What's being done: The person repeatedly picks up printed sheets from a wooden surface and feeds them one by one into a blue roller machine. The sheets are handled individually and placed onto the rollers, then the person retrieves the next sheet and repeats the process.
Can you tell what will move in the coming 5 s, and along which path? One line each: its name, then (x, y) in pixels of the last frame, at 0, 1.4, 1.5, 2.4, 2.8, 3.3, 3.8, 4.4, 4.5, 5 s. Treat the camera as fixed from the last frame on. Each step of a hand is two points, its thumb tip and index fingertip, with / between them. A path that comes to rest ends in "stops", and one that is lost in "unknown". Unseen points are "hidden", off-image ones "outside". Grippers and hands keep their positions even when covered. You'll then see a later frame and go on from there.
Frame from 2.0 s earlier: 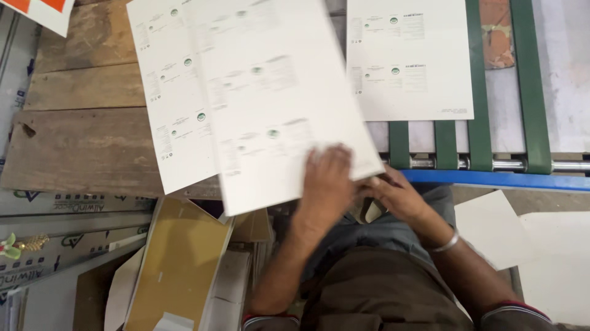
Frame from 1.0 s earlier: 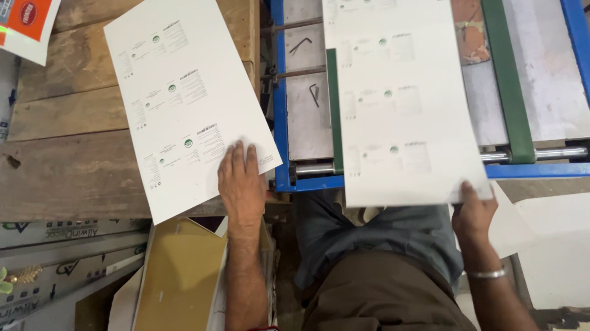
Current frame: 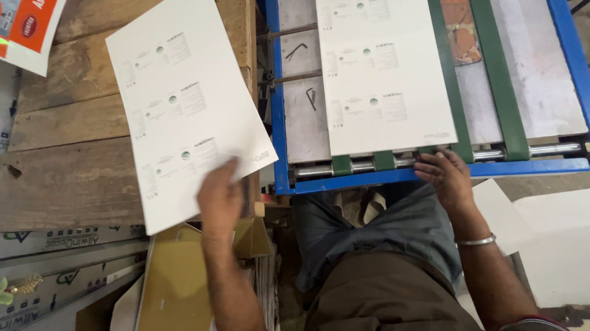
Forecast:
white printed sheet: (385, 57) (373, 17) (373, 17) hidden hidden hidden hidden hidden hidden hidden
white printed sheet: (187, 109) (396, 121) (396, 124) (387, 55) (375, 50) hidden hidden hidden hidden hidden
white printed sheet: hidden (189, 105) (189, 105) (190, 105) (239, 111) (376, 75) (407, 114) (382, 76) (374, 76) hidden
white printed sheet: hidden hidden hidden hidden (146, 125) (146, 125) (146, 125) (152, 138) (133, 168) (218, 173)
left hand: (239, 182)/(238, 159) (261, 176)/(254, 158) (265, 175)/(250, 158) (254, 185)/(250, 161) (320, 184)/(310, 158) (257, 167)/(244, 151) (253, 171)/(250, 155) (259, 170)/(249, 154) (252, 168)/(243, 152) (321, 163)/(312, 158)
right hand: (440, 154)/(434, 148) (464, 200)/(468, 189) (460, 204)/(464, 192) (444, 160)/(439, 153) (360, 186)/(347, 174) (445, 137)/(456, 121) (465, 194)/(470, 185) (446, 138)/(450, 128) (443, 129)/(434, 126) (330, 173)/(324, 166)

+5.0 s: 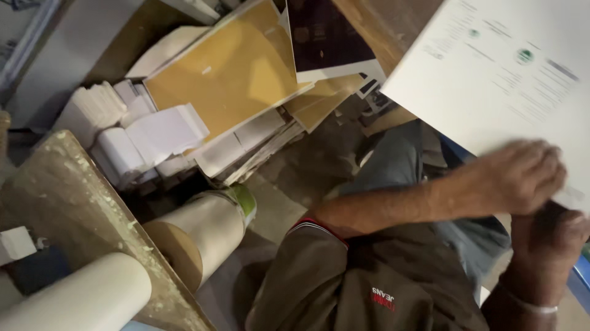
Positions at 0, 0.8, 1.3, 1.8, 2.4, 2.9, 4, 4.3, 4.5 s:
white printed sheet: (516, 78) (434, 40) (464, 33) (552, 48) (556, 43) outside hidden hidden hidden
yellow sheet with white back: (224, 74) (224, 74) (217, 115) (209, 236) (101, 264) (322, 139) outside outside outside
left hand: (554, 172)/(564, 160) (274, 127)/(263, 111) (262, 133)/(259, 129) (237, 247)/(233, 248) (243, 265)/(234, 257) (316, 233)/(319, 209) (505, 240)/(550, 222) (551, 195)/(589, 155) (560, 119)/(577, 72)
right hand: (566, 195)/(551, 176) (542, 142)/(536, 115) (564, 115)/(564, 85) outside outside outside outside outside outside

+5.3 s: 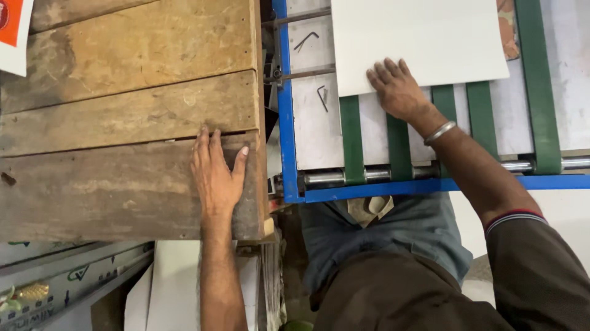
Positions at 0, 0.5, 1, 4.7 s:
yellow sheet with white back: (417, 32) (414, 17) (375, 7) hidden
right hand: (379, 87)/(368, 69) (363, 68)/(369, 33) (451, 179)/(483, 159) (451, 101)/(464, 79)

